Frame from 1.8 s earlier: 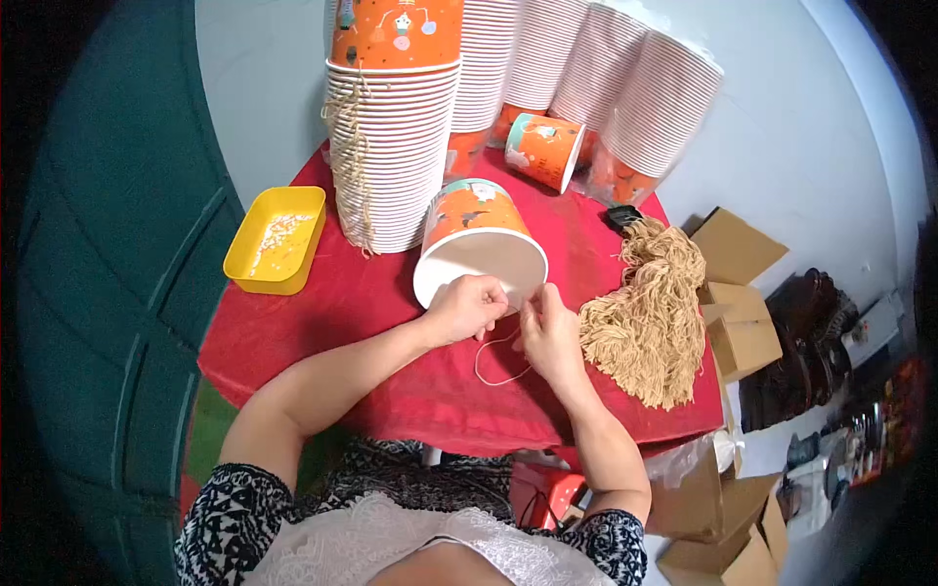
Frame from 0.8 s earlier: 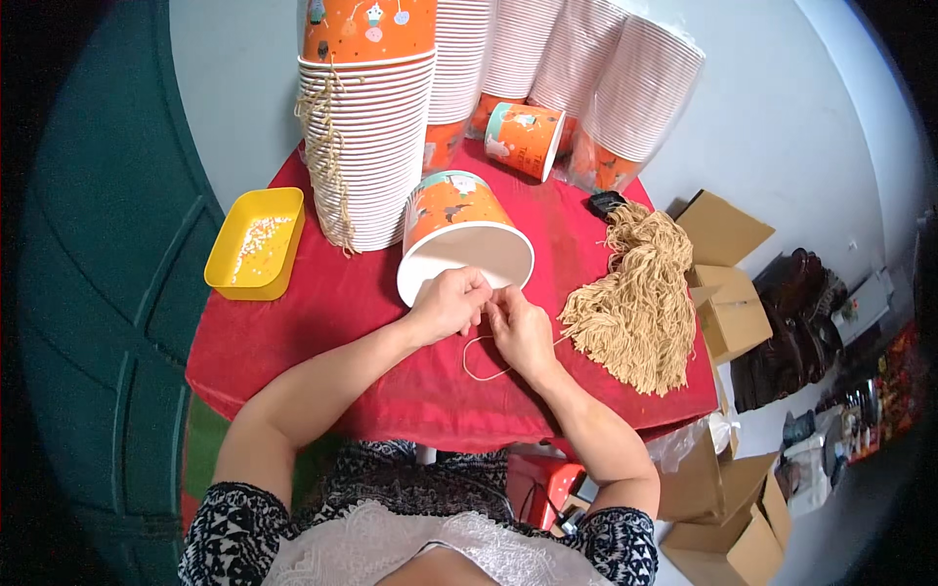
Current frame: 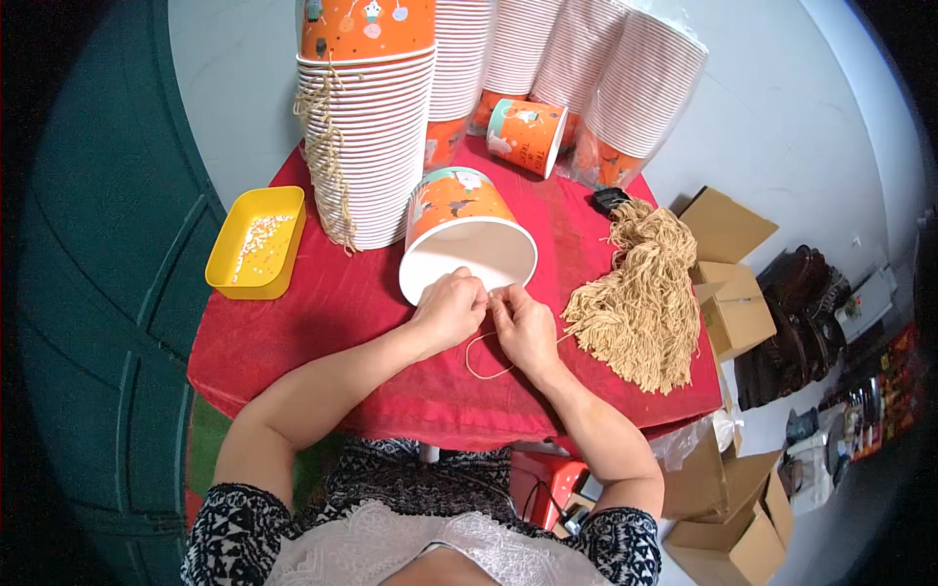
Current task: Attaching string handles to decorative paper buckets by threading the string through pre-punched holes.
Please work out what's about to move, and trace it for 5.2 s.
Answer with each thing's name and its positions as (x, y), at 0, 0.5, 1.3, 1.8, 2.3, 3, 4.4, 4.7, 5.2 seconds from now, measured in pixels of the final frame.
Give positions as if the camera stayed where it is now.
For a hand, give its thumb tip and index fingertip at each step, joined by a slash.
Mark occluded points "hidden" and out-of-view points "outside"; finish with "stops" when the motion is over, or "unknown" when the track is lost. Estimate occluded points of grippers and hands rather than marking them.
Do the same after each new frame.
right hand: (495, 300)/(501, 301) (493, 306)/(499, 302) (494, 303)/(492, 301) (494, 304)/(491, 306) (501, 316)/(498, 313) (505, 318)/(506, 320) (511, 294)/(502, 305) stops

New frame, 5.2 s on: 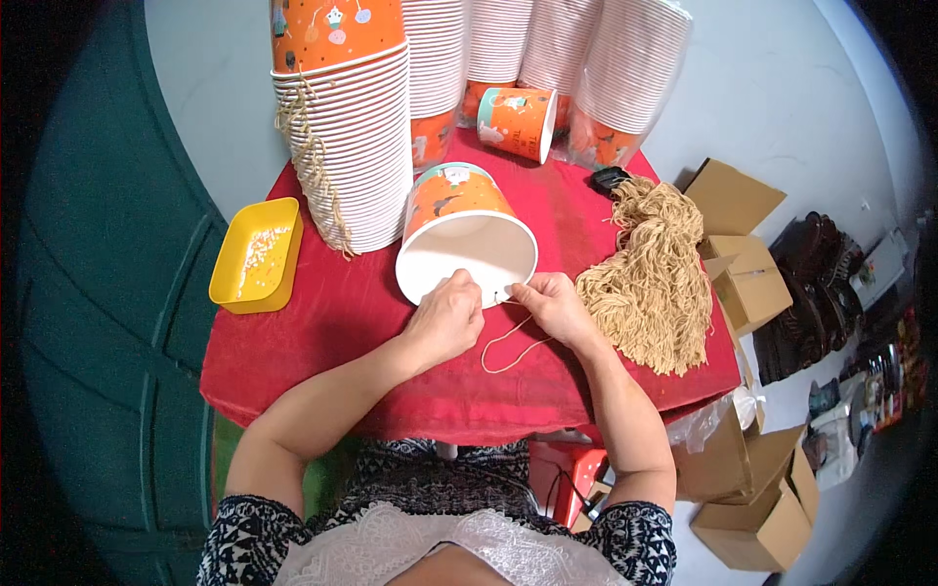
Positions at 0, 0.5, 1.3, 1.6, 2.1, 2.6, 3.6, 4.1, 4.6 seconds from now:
orange patterned paper bucket: (465, 231) (468, 229) (465, 231) (456, 241) (448, 268) (469, 235) (469, 244) (475, 266) (472, 281)
tan string handle: (487, 369) (487, 369) (489, 369) (492, 366) (498, 365) (502, 363) (522, 276) (551, 388) (528, 302)
left hand: (471, 310)/(468, 311) (473, 293)/(476, 292) (485, 300)/(482, 298) (490, 331)/(496, 322) (466, 265)/(506, 201) (436, 205)/(442, 169) (403, 257)/(390, 203) (410, 252)/(417, 260) (407, 255)/(421, 244)
right hand: (512, 287)/(510, 297) (515, 283)/(509, 291) (515, 284)/(513, 283) (520, 271)/(528, 283) (514, 278)/(521, 284) (533, 267)/(530, 263) (532, 320)/(523, 312) (576, 474)/(533, 435) (613, 309)/(553, 222)

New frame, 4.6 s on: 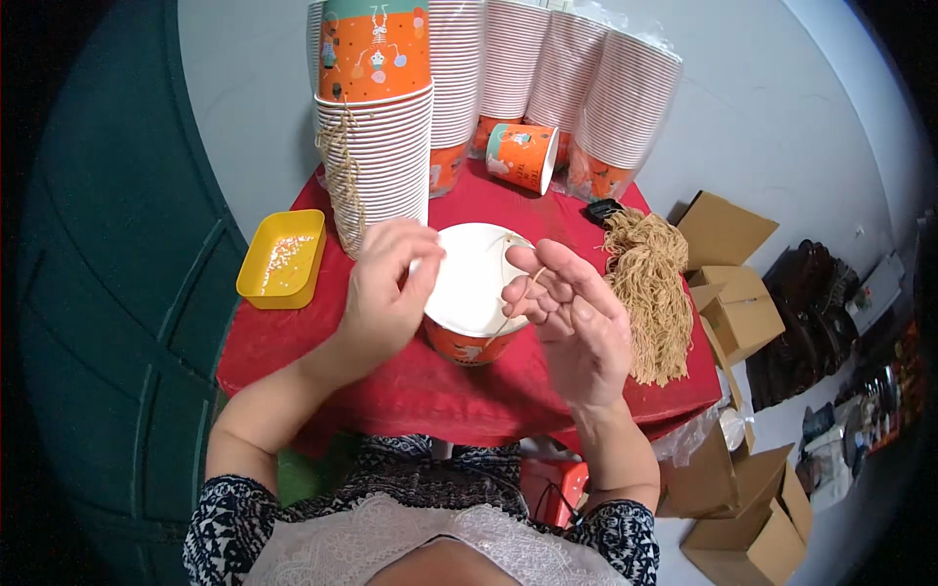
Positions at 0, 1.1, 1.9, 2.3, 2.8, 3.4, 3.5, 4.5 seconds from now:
orange patterned paper bucket: (475, 293) (475, 293) (475, 293) (475, 293) (475, 293) (475, 293) (475, 293) (429, 287)
tan string handle: (520, 297) (512, 290) (499, 298) (495, 294) (495, 286) (488, 292) (488, 292) (501, 328)
left hand: (424, 263)/(436, 255) (491, 333)/(485, 329) (466, 322)/(467, 321) (408, 307)/(406, 304) (384, 303)/(381, 301) (414, 343)/(414, 312) (413, 337)/(417, 301) (448, 340)/(456, 323)
right hand: (584, 302)/(541, 239) (583, 291)/(563, 242) (508, 334)/(512, 323) (499, 313)/(500, 304) (502, 309)/(506, 302) (487, 288)/(489, 286) (489, 284)/(491, 283) (538, 345)/(548, 346)

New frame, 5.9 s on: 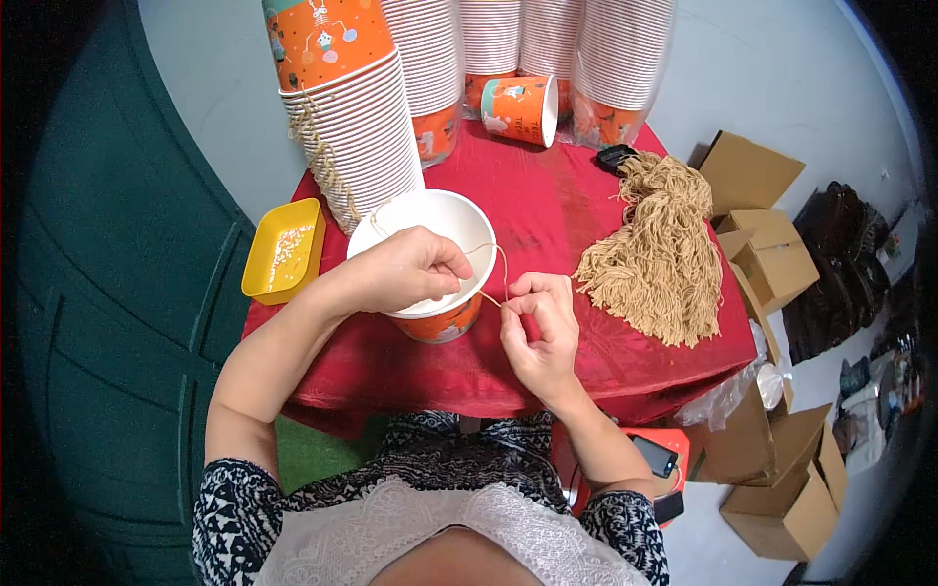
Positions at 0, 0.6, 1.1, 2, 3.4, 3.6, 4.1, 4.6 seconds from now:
orange patterned paper bucket: (427, 268) (424, 268) (417, 256) (420, 240) (452, 227) (448, 228) (456, 232) (455, 237)
tan string handle: (495, 248) (489, 245) (485, 259) (432, 258) (449, 256) (440, 256) (459, 273) (466, 287)
left hand: (453, 289)/(465, 282) (460, 296)/(460, 301) (470, 301)/(459, 307) (458, 279)/(456, 283) (485, 278)/(479, 288) (481, 283)/(482, 289) (499, 293)/(496, 291) (494, 290)/(490, 295)
right hand: (505, 311)/(512, 310) (493, 292)/(496, 296) (489, 280)/(492, 304) (481, 269)/(504, 280) (499, 289)/(502, 284) (510, 278)/(508, 272) (503, 290)/(496, 278) (494, 294)/(493, 294)

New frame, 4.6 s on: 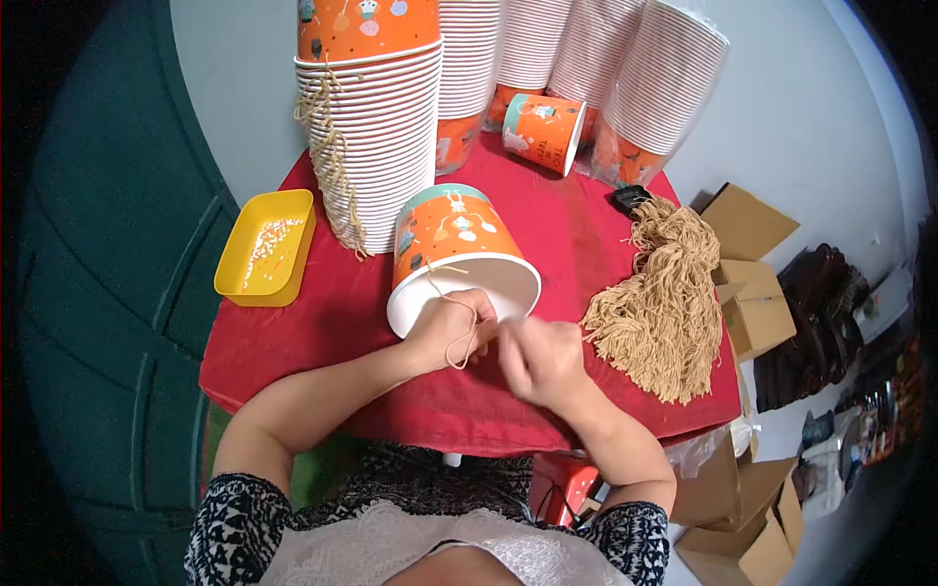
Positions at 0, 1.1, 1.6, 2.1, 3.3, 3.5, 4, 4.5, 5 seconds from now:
tan string handle: (471, 319) (466, 310) (459, 316) (469, 330) (454, 340) (453, 341) stops
left hand: (496, 324)/(490, 328) (489, 312)/(484, 312) (481, 317)/(481, 316) (480, 312)/(487, 304) (483, 315)/(480, 308) stops
right hand: (507, 336)/(505, 337) (500, 317)/(500, 320) (503, 312)/(497, 308) (501, 313)/(495, 300) (495, 316)/(488, 304) (496, 317)/(492, 310) (499, 314)/(486, 291) (496, 314)/(486, 305) (496, 314)/(481, 297)

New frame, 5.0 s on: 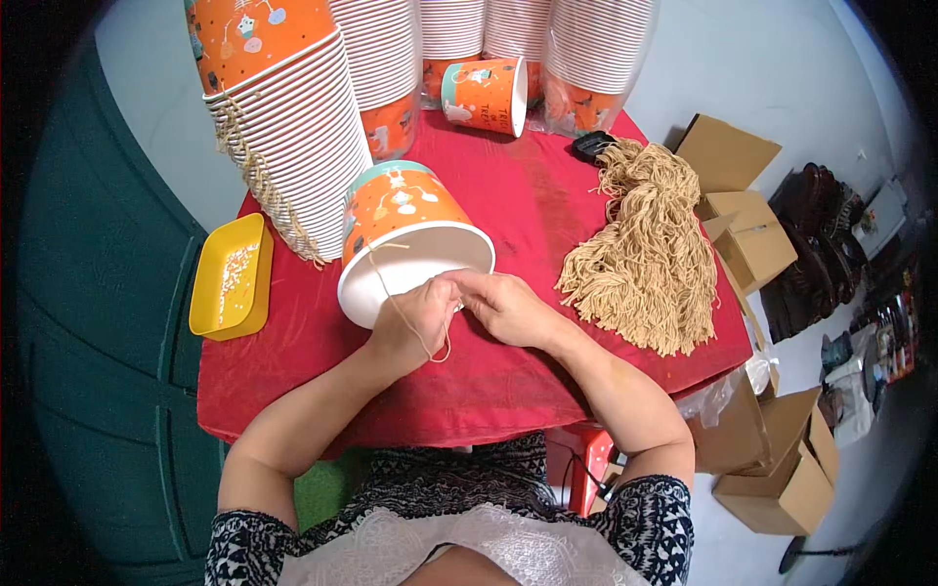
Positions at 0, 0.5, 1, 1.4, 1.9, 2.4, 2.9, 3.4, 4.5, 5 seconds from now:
tan string handle: (419, 335) (417, 338) (420, 339) (428, 334) (420, 326) (429, 315) (429, 316) (426, 316) (427, 316) (426, 330)
left hand: (455, 301)/(448, 294) (455, 301)/(448, 293) (455, 301)/(450, 296) (446, 298)/(445, 296) (435, 296)/(431, 295) (456, 293)/(455, 304) (455, 298)/(452, 302) (452, 294)/(452, 297) (448, 291)/(453, 295) (438, 293)/(451, 296)
right hand: (463, 295)/(445, 281) (462, 299)/(456, 293) (465, 301)/(459, 299) (474, 309)/(470, 309) (484, 316)/(466, 301) (486, 318)/(474, 308) (474, 306)/(472, 303) (462, 329)/(462, 306) (464, 322)/(464, 304) (468, 323)/(466, 318)

